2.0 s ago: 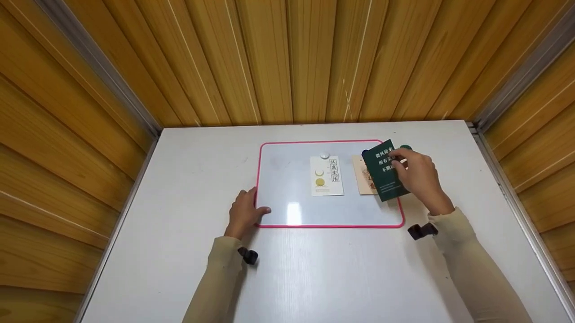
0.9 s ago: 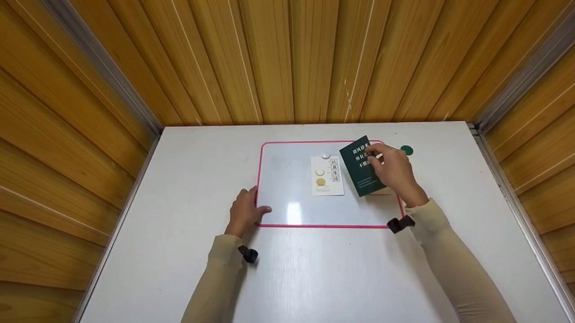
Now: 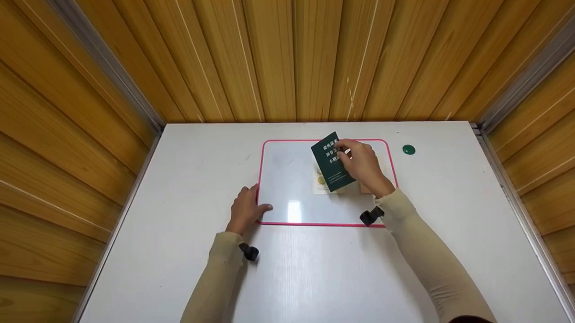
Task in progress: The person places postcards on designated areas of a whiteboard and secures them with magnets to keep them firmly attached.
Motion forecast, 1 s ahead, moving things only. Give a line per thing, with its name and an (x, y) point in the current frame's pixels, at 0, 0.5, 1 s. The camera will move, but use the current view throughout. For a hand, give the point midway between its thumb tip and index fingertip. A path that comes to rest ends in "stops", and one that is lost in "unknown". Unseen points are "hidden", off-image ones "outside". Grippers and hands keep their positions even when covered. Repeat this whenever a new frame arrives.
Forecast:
dark green postcard: (333, 162) (320, 161) (308, 160)
right hand: (341, 152) (327, 152) (317, 151)

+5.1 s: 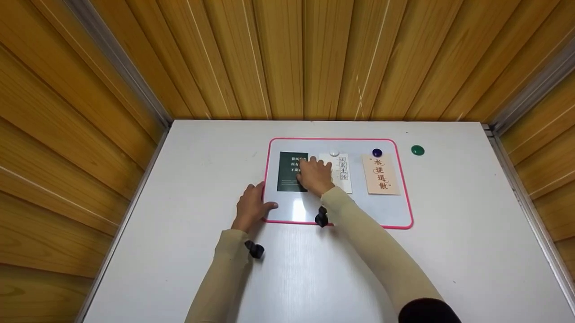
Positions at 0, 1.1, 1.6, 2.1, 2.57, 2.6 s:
right hand: (304, 174) (305, 168) (303, 160) (306, 156) (319, 149) (321, 148)

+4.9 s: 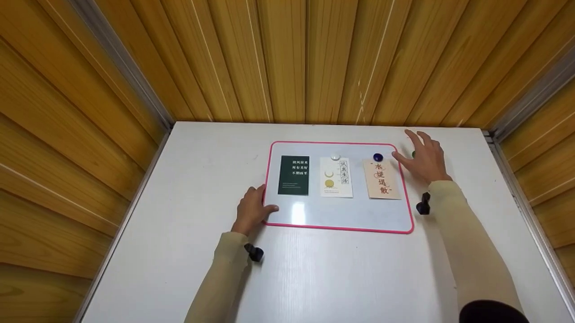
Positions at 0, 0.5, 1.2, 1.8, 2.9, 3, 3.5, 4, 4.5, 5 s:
right hand: (405, 144) (414, 148) (418, 153) (420, 158) (423, 159) (423, 159) (423, 158) (423, 158) (423, 157) (416, 150)

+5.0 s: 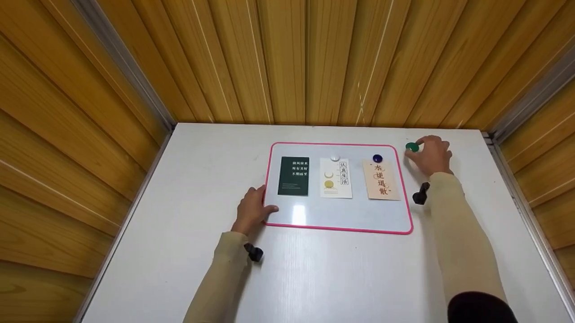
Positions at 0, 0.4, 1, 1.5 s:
round green magnet: (411, 147) (402, 143) (385, 140) (370, 139)
right hand: (415, 151) (406, 147) (390, 143) (375, 144)

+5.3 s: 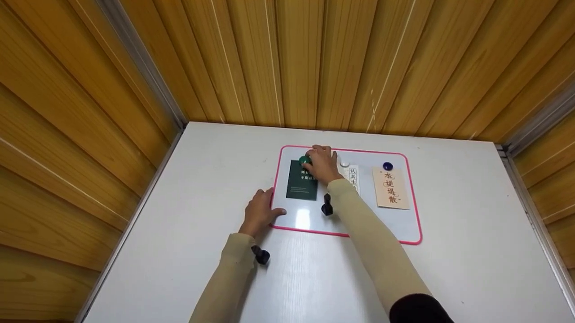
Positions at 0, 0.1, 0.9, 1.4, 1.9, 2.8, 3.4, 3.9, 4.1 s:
right hand: (309, 163) (308, 164) (308, 165) (309, 164) (309, 163) (314, 167) (321, 169) (331, 169) (338, 170)

